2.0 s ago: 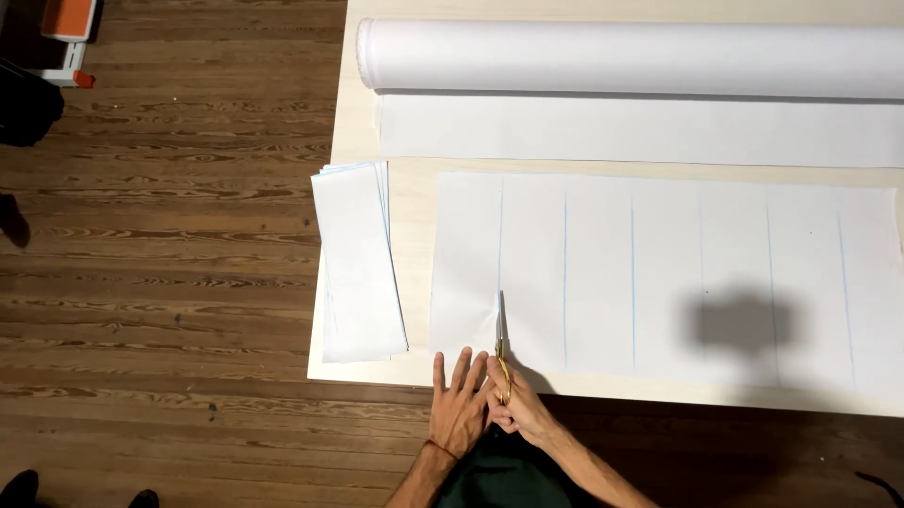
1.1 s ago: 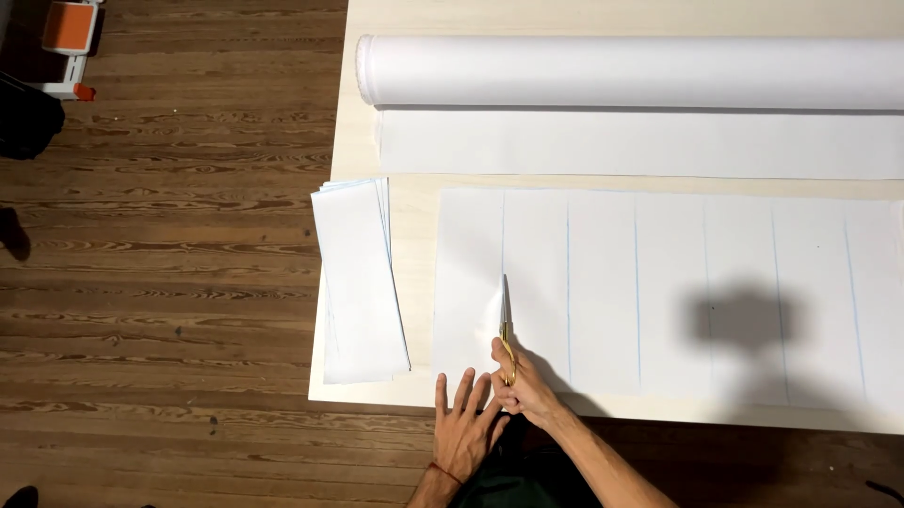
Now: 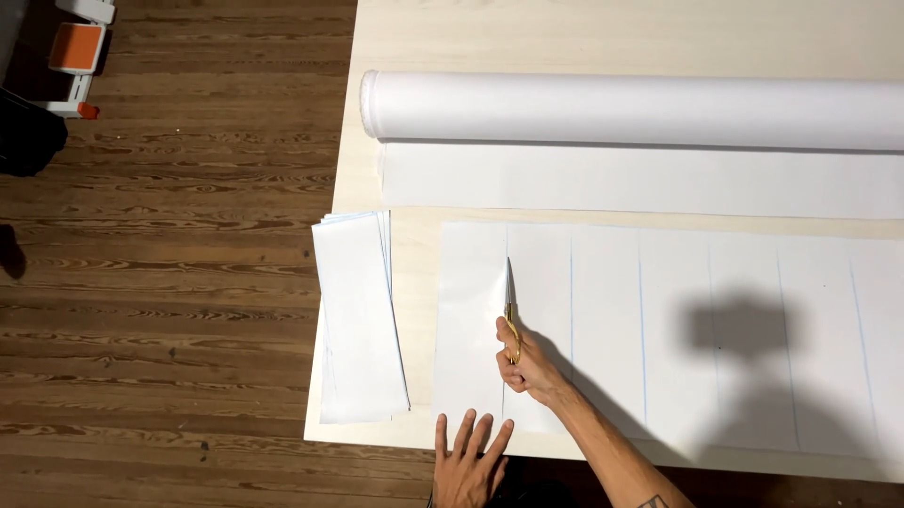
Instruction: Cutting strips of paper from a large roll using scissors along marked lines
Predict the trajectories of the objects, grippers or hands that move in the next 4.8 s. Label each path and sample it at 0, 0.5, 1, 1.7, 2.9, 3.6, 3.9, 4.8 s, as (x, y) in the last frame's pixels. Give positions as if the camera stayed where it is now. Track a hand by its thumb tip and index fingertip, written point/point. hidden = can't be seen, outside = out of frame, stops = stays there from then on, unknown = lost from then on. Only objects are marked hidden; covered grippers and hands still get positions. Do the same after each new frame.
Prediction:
gold-handled scissors: (510, 308) (511, 282) (511, 263) (516, 263) (553, 344) (533, 482) (531, 460) (527, 457)
white sheet with blue lines: (675, 333) (675, 333) (675, 333) (675, 333) (655, 320) stops
white paper strip: hidden hidden hidden (465, 333) (356, 317) stops
left hand: (505, 454)/(510, 422) (504, 458)/(510, 423) (502, 450)/(509, 423) (512, 461)/(506, 427) (352, 424)/(380, 393) (516, 428)/(510, 421) (517, 422)/(518, 418) (511, 425)/(520, 415)
right hand: (495, 320)/(493, 338) (496, 291)/(490, 313) (494, 269)/(496, 293) (501, 260)/(508, 289) (525, 369)/(533, 362) (524, 505)/outside (516, 487)/(517, 507) (513, 478)/(504, 493)

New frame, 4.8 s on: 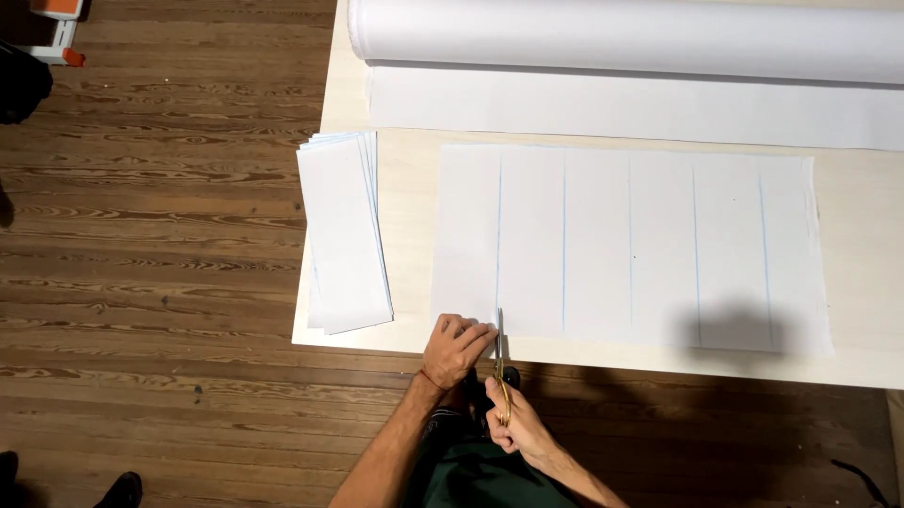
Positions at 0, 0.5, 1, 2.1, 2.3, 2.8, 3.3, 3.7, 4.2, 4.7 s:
gold-handled scissors: (500, 364) (499, 347) (497, 327) (492, 275) (492, 271) (491, 253) (491, 231) (492, 214) (492, 194) (492, 182)
white sheet with blue lines: (630, 243) (629, 245) (625, 246) (620, 249) (620, 247) (620, 247) (620, 249) (622, 247) (627, 245) (655, 246)
left hand: (486, 335)/(495, 327) (486, 339)/(494, 331) (482, 339)/(484, 336) (479, 339)/(480, 339) (478, 338)/(478, 340) (482, 337)/(483, 334) stops
right hand: (485, 380)/(478, 397) (486, 360)/(478, 381) (485, 337)/(479, 365) (479, 285)/(474, 308) (478, 279)/(470, 296) (475, 260)/(469, 279) (476, 235)/(472, 256) (476, 218)/(475, 244) (476, 197)/(475, 225) (474, 185)/(474, 214)

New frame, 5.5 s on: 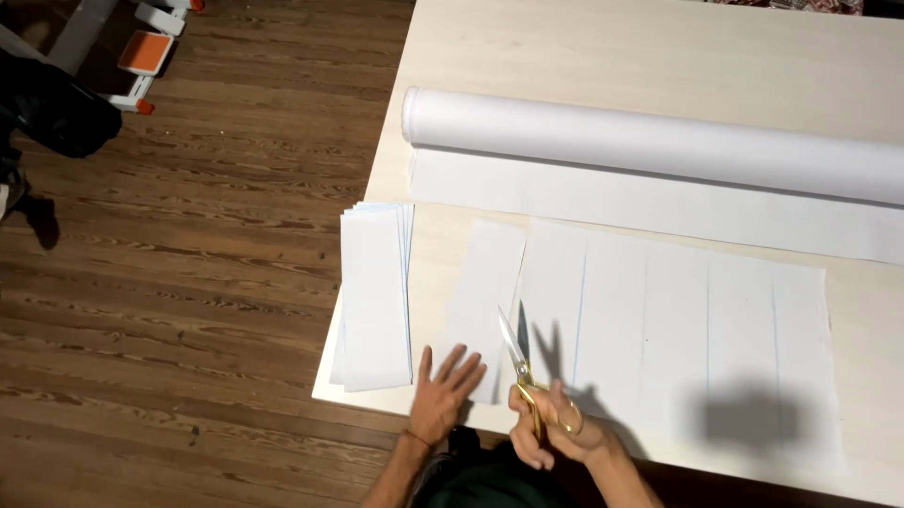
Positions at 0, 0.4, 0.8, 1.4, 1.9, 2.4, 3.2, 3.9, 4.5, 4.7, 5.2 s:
gold-handled scissors: (523, 371) (556, 398) (567, 412) (569, 475) (572, 453) (571, 451) (570, 445) (570, 421) (569, 403) (568, 395) (567, 374)
white paper strip: (483, 309) (384, 295) (377, 296) stops
left hand: (463, 392)/(488, 363) (368, 368)/(396, 337) (394, 380)/(402, 347) (542, 417)/(542, 392) (571, 411)/(569, 402) (562, 411)/(568, 403) (559, 408)/(566, 403) (568, 418)/(566, 408) (558, 409)/(557, 410) stops
right hand: (557, 384)/(528, 420) (535, 434)/(548, 426) (550, 441)/(546, 443) (563, 483)/outside (560, 467)/(539, 495) (557, 465)/(561, 494) (554, 459)/(558, 487) (559, 434)/(537, 442) (559, 412)/(555, 440) (557, 406)/(553, 432) (558, 384)/(540, 405)

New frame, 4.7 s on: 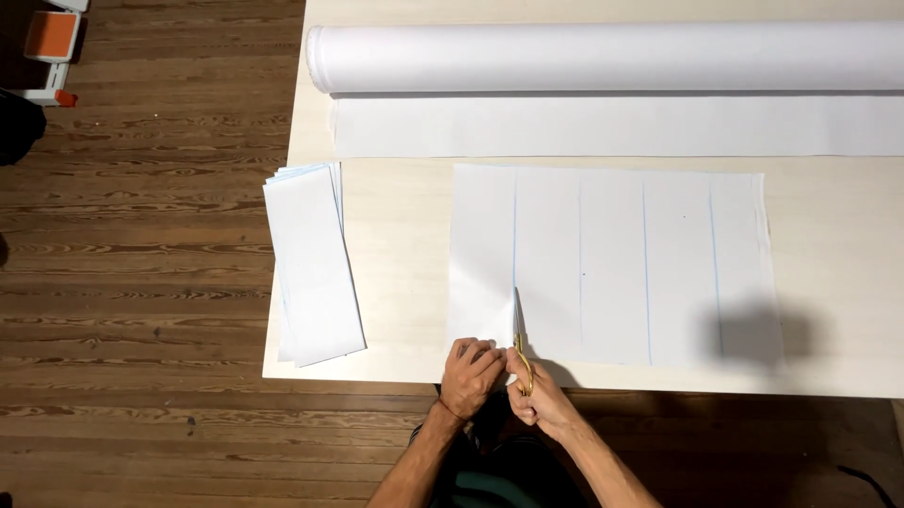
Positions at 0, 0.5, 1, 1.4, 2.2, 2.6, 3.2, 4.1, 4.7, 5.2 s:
gold-handled scissors: (518, 339) (517, 318) (512, 303) (508, 288) (505, 277) (504, 261) (503, 228) (505, 190) (584, 276) (489, 281)
white sheet with blue lines: (613, 262) (610, 261) (603, 259) (599, 259) (597, 259) (597, 258) (597, 256) (626, 258) (629, 265) (550, 263)
white paper strip: hidden hidden hidden hidden hidden hidden hidden (467, 256) (448, 283) (306, 267)
left hand: (501, 357)/(504, 356) (502, 361)/(505, 359) (495, 360)/(497, 362) (497, 357)/(496, 361) (519, 398)/(516, 339) (512, 398)/(515, 336) (508, 397)/(514, 337) (504, 393)/(513, 336) (423, 377)/(438, 353) (323, 349)/(336, 312)
right hand: (506, 351)/(507, 377) (505, 329)/(494, 353) (499, 315)/(491, 334) (495, 299)/(489, 319) (491, 288)/(483, 304) (489, 272)/(483, 292) (488, 235)/(494, 260) (489, 192)/(492, 219) (551, 294)/(570, 287) (467, 310)/(487, 290)

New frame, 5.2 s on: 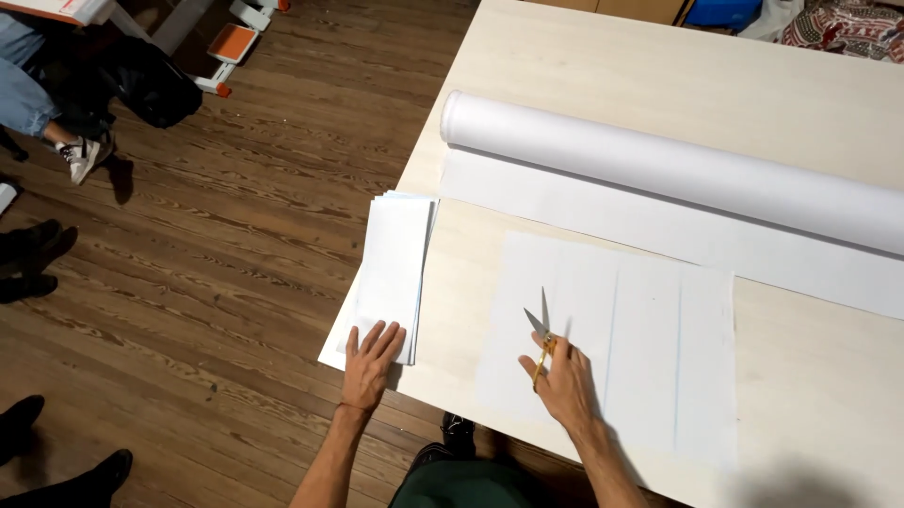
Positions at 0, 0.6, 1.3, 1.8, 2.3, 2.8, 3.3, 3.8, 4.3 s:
gold-handled scissors: (548, 340) (646, 409) (533, 460) (532, 457) (530, 453) (534, 438) (538, 418) (539, 395) (538, 373)
left hand: (378, 355)/(403, 325) (522, 412)/(526, 393) (531, 419)/(528, 408) (533, 415)/(535, 410) (524, 412)/(533, 406) (522, 419)/(531, 408) (524, 418)/(529, 411) (521, 418)/(523, 413) (522, 418)/(519, 413)
right hand: (521, 361)/(544, 348) (634, 418)/(617, 424) (517, 475)/(516, 498) (517, 470)/(514, 497) (514, 465)/(520, 498) (521, 449)/(504, 464) (524, 424)/(517, 449) (527, 402)/(519, 425) (527, 382)/(515, 395)

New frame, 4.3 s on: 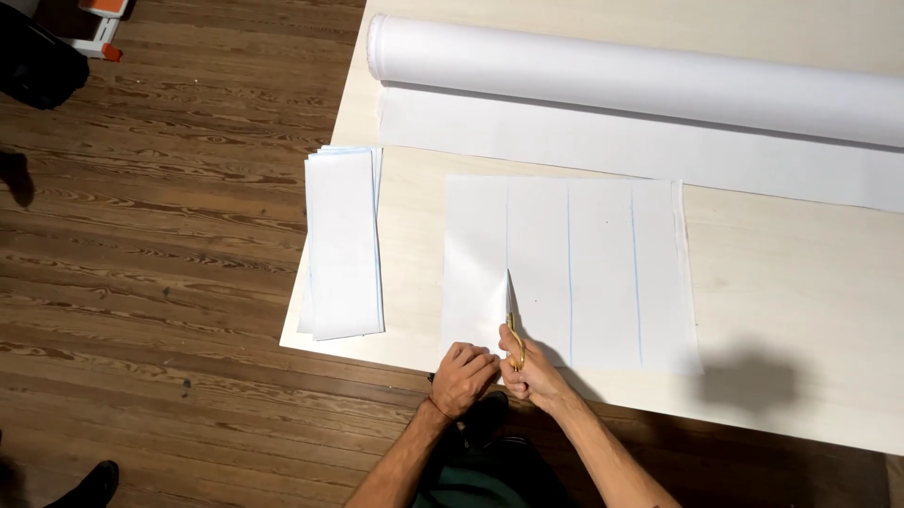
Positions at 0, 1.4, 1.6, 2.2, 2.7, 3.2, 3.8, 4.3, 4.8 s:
gold-handled scissors: (511, 319) (504, 281) (504, 274) (506, 246) (506, 227) (513, 212) (615, 309) (548, 294) (509, 424)
white sheet with blue lines: (569, 270) (562, 272) (563, 271) (562, 278) (565, 281) (593, 291) (595, 296) (532, 271) (535, 268)
white paper strip: hidden hidden hidden hidden (467, 277) (467, 281) (422, 257) (336, 246) (340, 243)
left hand: (500, 367)/(497, 362) (502, 402)/(510, 350) (503, 401)/(510, 350) (501, 409)/(508, 357) (500, 412)/(507, 359) (493, 407)/(505, 363) (380, 332)/(417, 312) (357, 331)/(359, 300) (488, 365)/(486, 349)
right hand: (501, 331)/(491, 343) (489, 287)/(484, 307) (490, 282)/(484, 302) (490, 250)/(484, 274) (492, 229)/(489, 256) (499, 212)/(495, 239) (584, 318)/(597, 313) (521, 309)/(531, 303) (505, 442)/(492, 461)

